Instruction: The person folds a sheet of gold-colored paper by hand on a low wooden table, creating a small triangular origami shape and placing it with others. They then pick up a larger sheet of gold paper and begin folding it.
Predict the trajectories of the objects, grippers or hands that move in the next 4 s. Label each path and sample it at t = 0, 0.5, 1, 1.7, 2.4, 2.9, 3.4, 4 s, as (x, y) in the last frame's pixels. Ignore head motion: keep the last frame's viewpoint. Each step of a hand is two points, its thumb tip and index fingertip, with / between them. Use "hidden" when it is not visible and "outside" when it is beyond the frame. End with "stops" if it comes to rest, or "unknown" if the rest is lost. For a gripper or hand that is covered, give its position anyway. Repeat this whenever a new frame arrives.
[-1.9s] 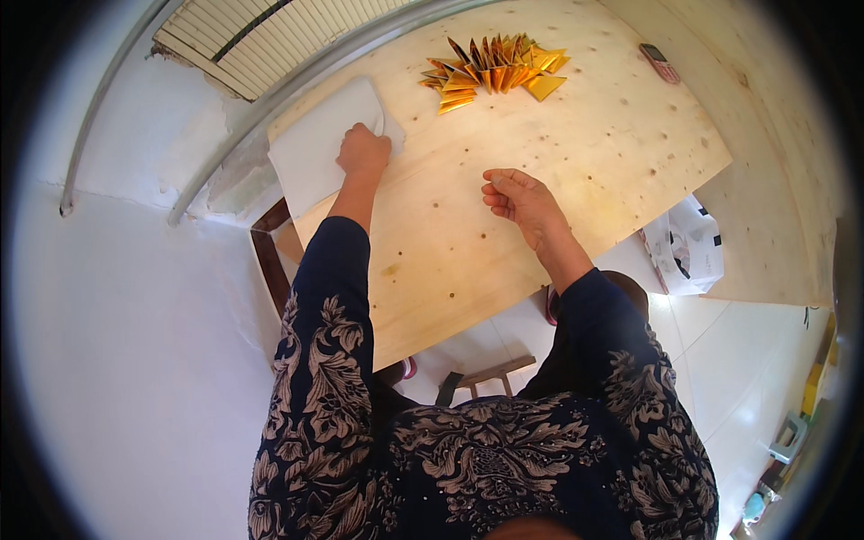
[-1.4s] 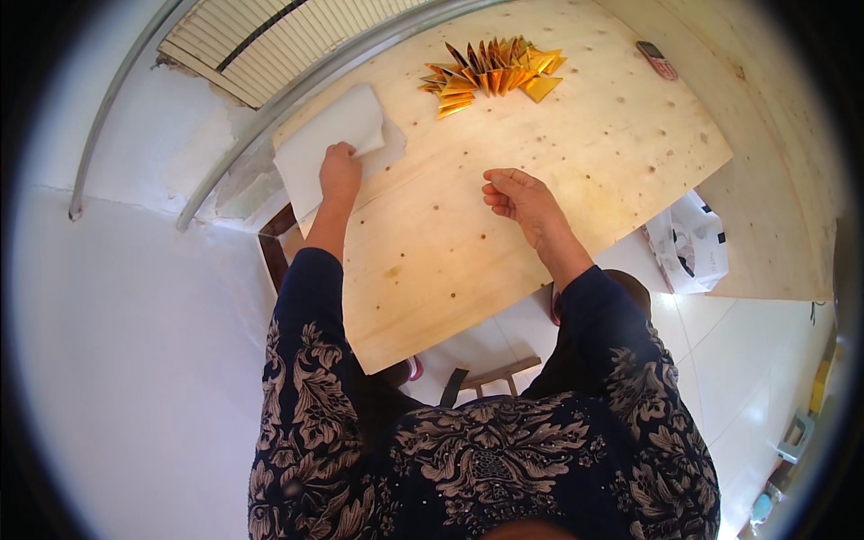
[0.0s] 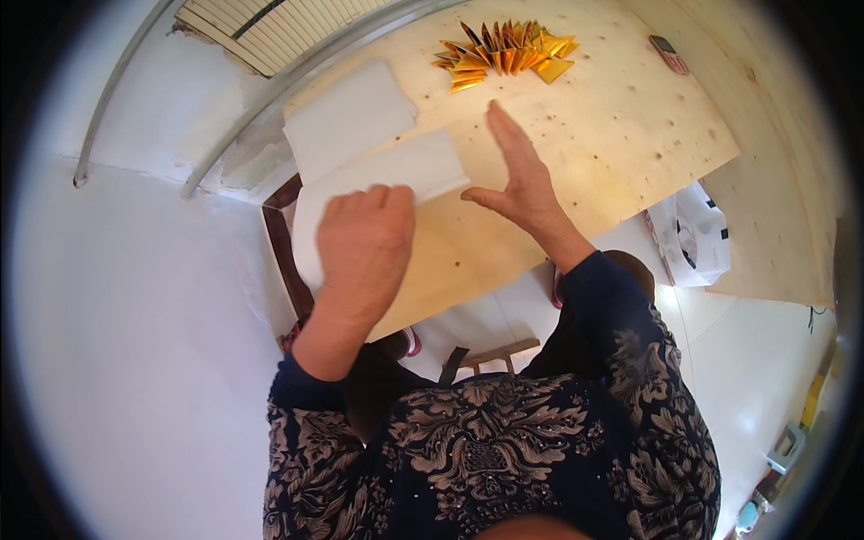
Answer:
gold foil paper sheet with white back: (385, 175) (425, 242) (455, 285) (458, 373) (511, 387) (432, 374) (481, 305) (461, 314)
left hand: (399, 209)/(397, 215) (422, 291)/(427, 272) (392, 309)/(387, 306) (466, 332)/(466, 306) (472, 351)/(468, 341) (476, 337)/(474, 311) (400, 328)/(374, 277) (367, 317)/(381, 292)
right hand: (468, 193)/(485, 113) (508, 264)/(493, 254) (519, 281)/(525, 280) (526, 365)/(529, 356) (607, 349)/(629, 306) (506, 424)/(477, 429) (547, 275)/(543, 246) (535, 296)/(526, 272)

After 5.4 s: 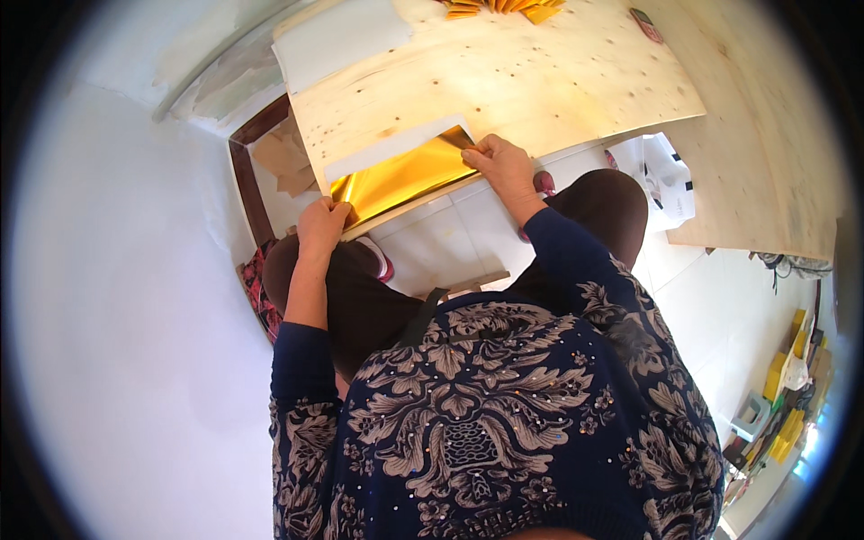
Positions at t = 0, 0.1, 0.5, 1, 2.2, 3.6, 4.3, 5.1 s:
gold foil paper sheet with white back: (405, 171) (409, 179) (424, 199) (476, 251) (504, 276) (486, 252) (556, 239) (551, 218)
left hand: (347, 209)/(343, 218) (350, 211)/(344, 221) (359, 222)/(348, 226) (497, 205)/(490, 194) (531, 228)/(522, 218) (483, 180)/(474, 174) (513, 239)/(503, 224) (433, 214)/(422, 197)
right hand: (466, 156)/(479, 159) (470, 162)/(481, 165) (486, 183)/(488, 188) (526, 241)/(537, 236) (549, 249)/(560, 256) (559, 243)/(577, 194) (630, 207)/(626, 198) (708, 207)/(689, 196)

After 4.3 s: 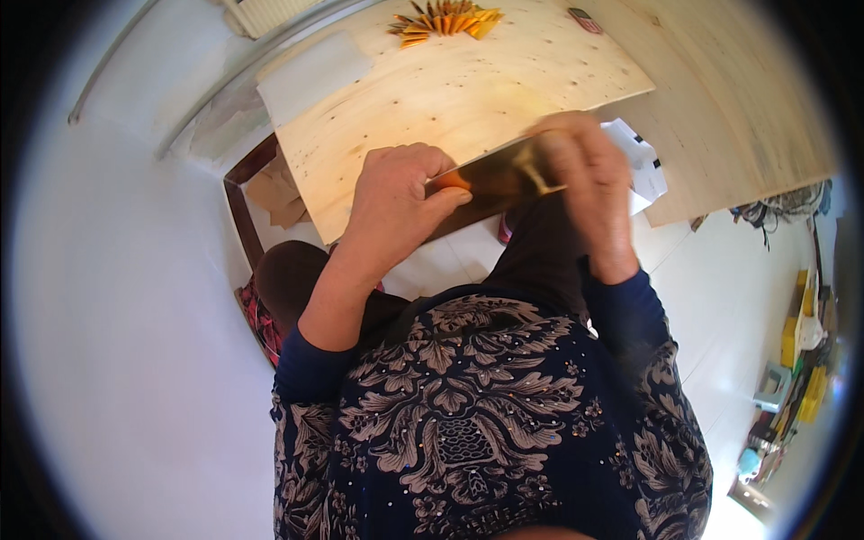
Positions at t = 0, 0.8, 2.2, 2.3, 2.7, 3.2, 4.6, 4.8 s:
gold foil paper sheet with white back: (493, 182) (485, 166) (474, 174) (471, 175) (392, 171) stops
left hand: (456, 191)/(446, 180) (380, 171)/(372, 162) (352, 168)/(346, 172) (347, 169)/(343, 173) (308, 179)/(313, 187) (322, 187)/(318, 193) (380, 177)/(349, 160) (362, 186)/(330, 170)
right hand: (550, 138)/(547, 133) (636, 130)/(617, 129) (623, 134)/(606, 132) (615, 132)/(597, 131) (455, 114)/(457, 120) (426, 126)/(432, 126) (424, 127)/(429, 126) (423, 118)/(429, 118)

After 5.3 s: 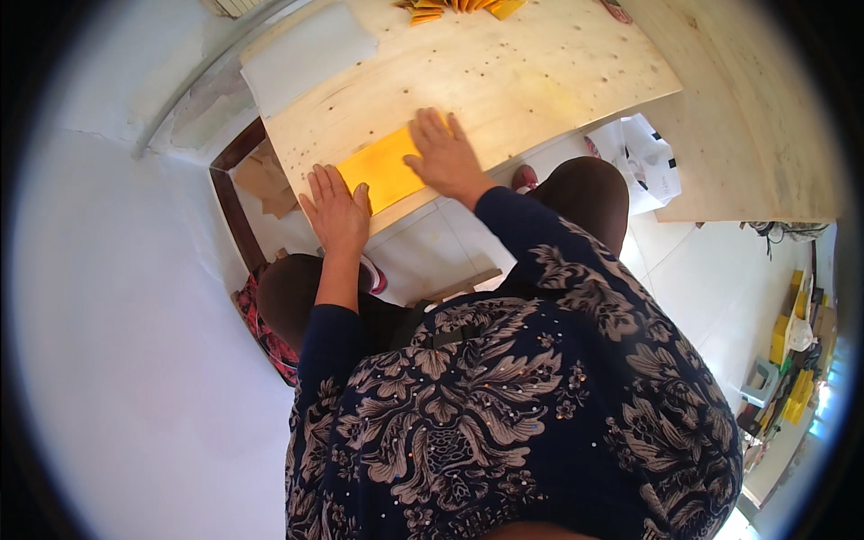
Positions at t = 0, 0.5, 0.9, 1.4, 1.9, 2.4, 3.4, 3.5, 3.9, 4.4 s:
gold foil paper sheet with white back: (387, 167) (392, 167) (410, 155) (368, 173) (397, 178) (426, 212) (475, 240) (481, 241) (504, 206) (491, 194)
left hand: (361, 187)/(326, 167) (392, 188)/(358, 164) (366, 199)/(333, 177) (414, 197)/(382, 162) (394, 239)/(378, 198) (421, 212)/(381, 164) (475, 206)/(467, 200) (482, 210)/(476, 205) (415, 216)/(405, 205) (347, 204)/(337, 186)
right hand: (405, 160)/(409, 126) (426, 153)/(430, 117) (353, 190)/(350, 156) (410, 162)/(409, 129) (476, 175)/(487, 162) (474, 207)/(475, 202) (525, 241)/(533, 218) (522, 230)/(531, 206) (626, 173)/(617, 166) (651, 158)/(632, 153)

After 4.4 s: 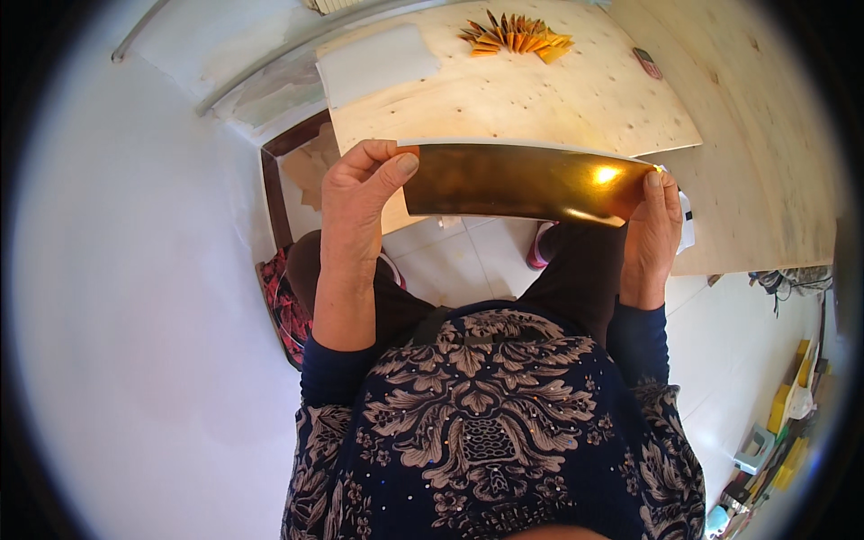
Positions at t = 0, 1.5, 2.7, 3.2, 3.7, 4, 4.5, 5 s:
gold foil paper sheet with white back: (524, 180) (516, 186) (504, 189) stops
left hand: (412, 159)/(405, 148) (401, 158)/(399, 148) (381, 164)/(380, 156) (367, 167)/(364, 162) stops
right hand: (656, 173)/(641, 169) (642, 176)/(632, 170) (629, 174)/(620, 172) (613, 169)/(601, 171) (606, 168)/(595, 167) (609, 167)/(599, 172) (605, 167)/(592, 165) (604, 168)/(592, 167)

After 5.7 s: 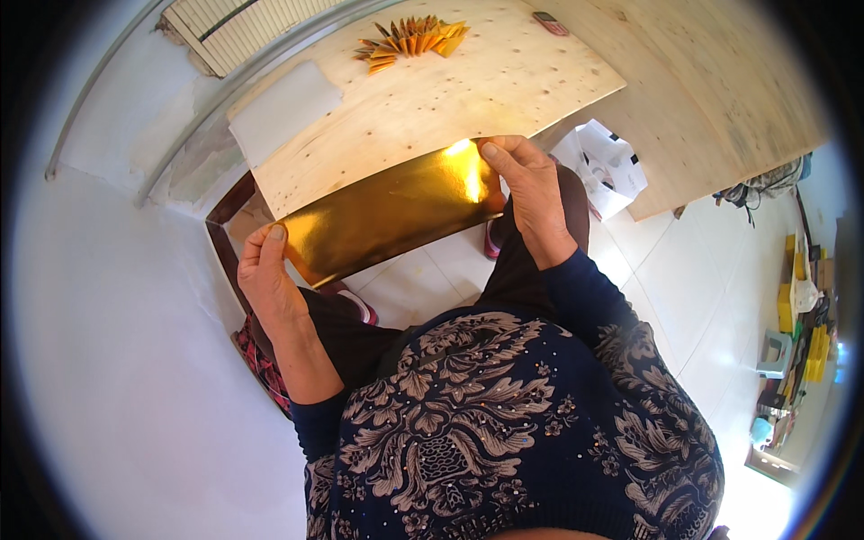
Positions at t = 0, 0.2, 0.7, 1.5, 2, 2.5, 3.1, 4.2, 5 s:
gold foil paper sheet with white back: (391, 209) (388, 208) (388, 215) (393, 219) (394, 218) (370, 195) (361, 206) (359, 203) (367, 199)
left hand: (275, 229)/(275, 224) (273, 230)/(273, 225) (276, 232)/(275, 229) (282, 231)/(282, 226) (282, 231)/(282, 226) (282, 212)/(284, 211) (303, 223)/(294, 221) (305, 222)/(302, 218) (344, 221)/(312, 205)
right hand: (486, 146)/(483, 147) (485, 145)/(480, 148) (483, 148)/(478, 151) (482, 155)/(478, 155) (480, 155)/(477, 157) (430, 131)/(428, 137) (402, 155)/(408, 145) (402, 187)/(403, 154) unknown

